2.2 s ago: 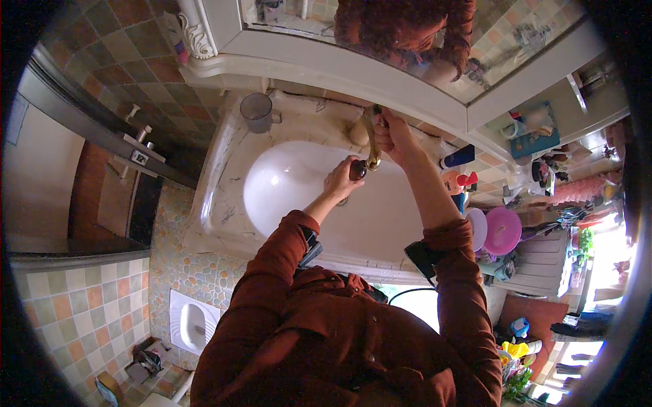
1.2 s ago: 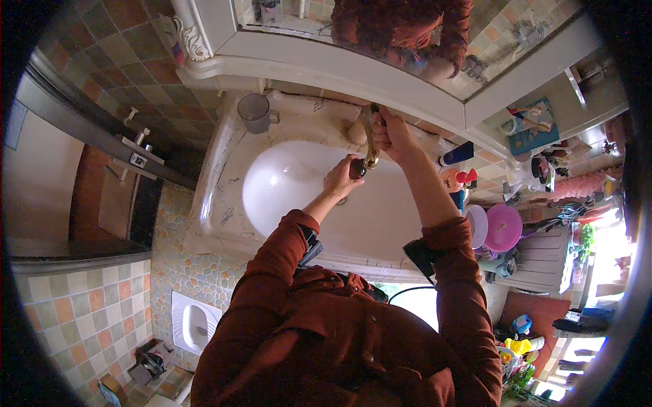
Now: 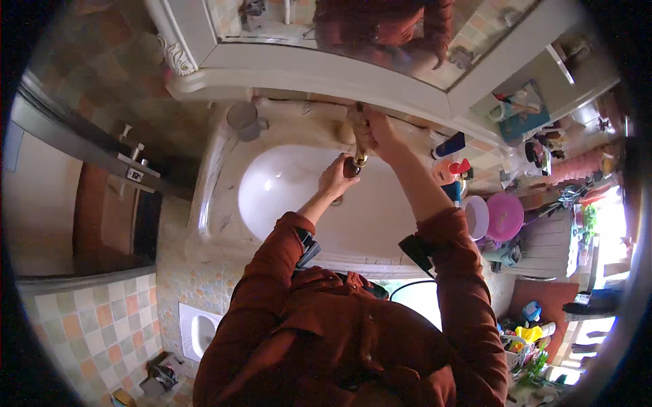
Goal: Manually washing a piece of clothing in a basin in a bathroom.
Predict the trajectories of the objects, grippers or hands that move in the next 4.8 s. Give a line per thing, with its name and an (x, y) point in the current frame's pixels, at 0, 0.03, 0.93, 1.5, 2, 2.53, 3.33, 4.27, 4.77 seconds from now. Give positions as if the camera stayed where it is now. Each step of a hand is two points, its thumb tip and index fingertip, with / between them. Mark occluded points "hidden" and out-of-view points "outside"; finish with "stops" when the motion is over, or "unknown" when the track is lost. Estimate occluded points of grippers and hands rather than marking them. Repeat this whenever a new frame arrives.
brown bottle: (350, 168) (351, 168) (324, 148) (397, 136) (476, 86) (459, 89) (362, 196) (334, 228) (291, 254)
left hand: (357, 179)/(350, 157) (358, 179)/(351, 157) (326, 148)/(318, 96) (421, 151)/(385, 67) (530, 77)/outside (509, 8)/outside (369, 207)/(366, 162) (334, 244)/(340, 208) (301, 270)/(288, 236)
right hand: (366, 102)/(364, 121) (364, 103)/(364, 123) (390, 196)/(382, 195) (388, 218)/(381, 212) (386, 215)/(379, 209) (385, 216)/(378, 210) (388, 233)/(386, 222) (371, 280)/(368, 268) (429, 168)/(454, 157)

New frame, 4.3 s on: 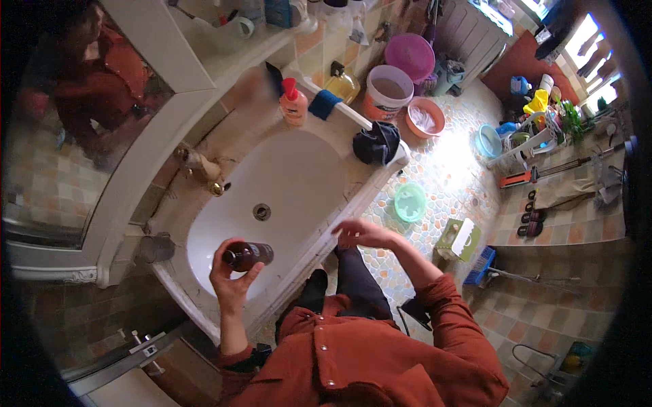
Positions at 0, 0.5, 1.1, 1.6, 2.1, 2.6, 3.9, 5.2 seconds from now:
brown bottle: (248, 255) (244, 302) (343, 294) (413, 287) (444, 239) (426, 230) (398, 243) (476, 199)
peach detergent bottle with red cap: (293, 105) (293, 101) (373, 105) (496, 163) (474, 164) (449, 161) (434, 151) (434, 151)
small black bottle cap: hidden hidden hidden (402, 172) (402, 172) (402, 172) (402, 172) (485, 187)
left hand: (261, 264)/(235, 239) (263, 304)/(230, 293) (357, 297)/(313, 295) (421, 289)/(397, 283) (450, 241)/(433, 233) (431, 232)/(418, 234) (403, 245)/(390, 247) (480, 194)/(472, 189)
right hand: (342, 240)/(332, 233) (286, 113)/(293, 82) (363, 123)/(363, 90) (492, 167)/(493, 150) (471, 168)/(469, 155) (448, 167)/(444, 157) (408, 171)/(402, 168) (486, 182)/(480, 180)

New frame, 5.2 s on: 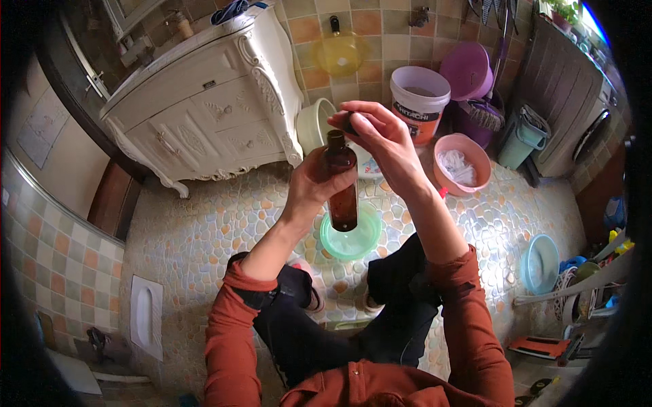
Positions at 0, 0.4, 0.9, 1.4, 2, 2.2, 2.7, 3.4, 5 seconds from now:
brown bottle: (342, 185) (332, 202) (326, 218) (330, 236) (314, 238) (333, 212) (348, 214) (352, 163) (369, 172)
small black bottle cap: (346, 122) (329, 150) (343, 183) (351, 197) hidden hidden hidden (353, 209) (322, 131)
left hand: (354, 173)/(346, 154) (347, 181)/(344, 170) (353, 206)/(350, 192) (356, 223)/(358, 211) (345, 221)/(348, 214) (350, 222)/(342, 203) (363, 226)/(351, 206) (332, 207)/(335, 172) (308, 188)/(306, 173)
right hand: (359, 118)/(345, 107) (332, 146)/(320, 137) (346, 170)/(365, 170) (348, 182)/(355, 178) (332, 202)/(311, 191) (341, 193)/(333, 182) (357, 189)/(346, 185) (345, 159)/(342, 153) (342, 174)/(351, 150)

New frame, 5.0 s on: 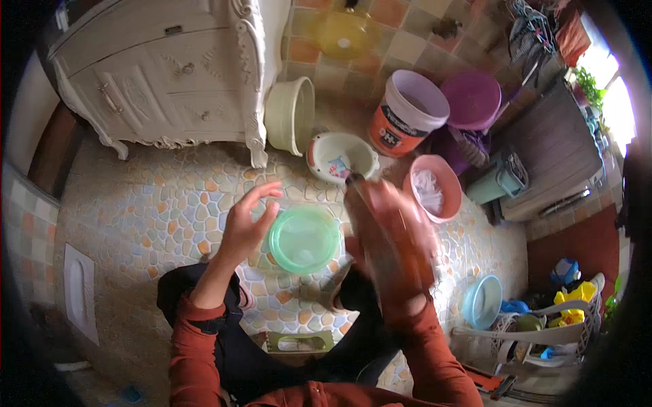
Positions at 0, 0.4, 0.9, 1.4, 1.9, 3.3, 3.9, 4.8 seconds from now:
brown bottle: (392, 244) (395, 176) (369, 187) (365, 230) (371, 233) (282, 343) (301, 260) (137, 91)
small black bottle cap: (354, 181) (341, 200) (318, 219) (311, 226) (362, 178) (215, 402) (284, 193) (151, 40)
left hand: (278, 207)/(278, 184) (287, 209)/(288, 187) (323, 240)/(324, 214) (317, 239)/(323, 218) (307, 211)/(308, 201) (342, 300)/(303, 289) (319, 245)/(311, 239) (132, 81)/(153, 86)
right hand: (347, 229)/(376, 206) (402, 168)/(403, 153) (400, 177)/(378, 160) (361, 245)/(412, 197) (343, 236)/(362, 233) (393, 177)/(389, 165) (382, 175)/(374, 165) (351, 187)/(347, 180)

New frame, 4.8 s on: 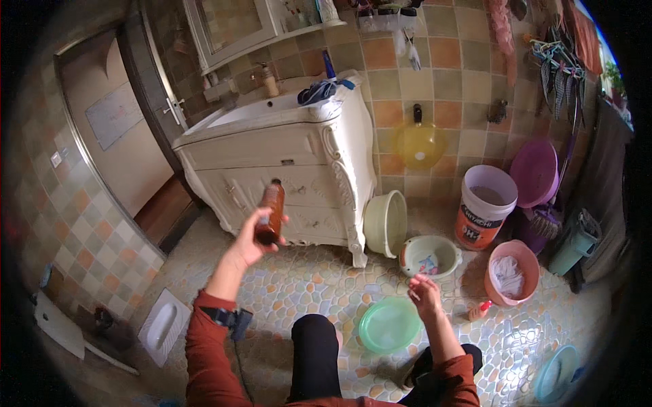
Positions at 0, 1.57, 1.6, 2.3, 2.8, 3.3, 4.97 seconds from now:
blue-gray garment: (319, 93) (319, 93) (319, 93) (312, 92) (385, 261) (353, 296) (405, 305)
left hand: (268, 209)/(279, 211) (310, 98)/(303, 90) (310, 96)/(302, 88) (302, 98)/(294, 91) (358, 242)/(368, 240) (315, 284)/(325, 277) (411, 297)/(406, 294)
right hand: (420, 282)/(417, 277) (445, 283)/(443, 277) (445, 283)/(442, 278) (440, 278)/(438, 274) (407, 266)/(386, 267) (373, 296)/(369, 295) (411, 291)/(399, 297)

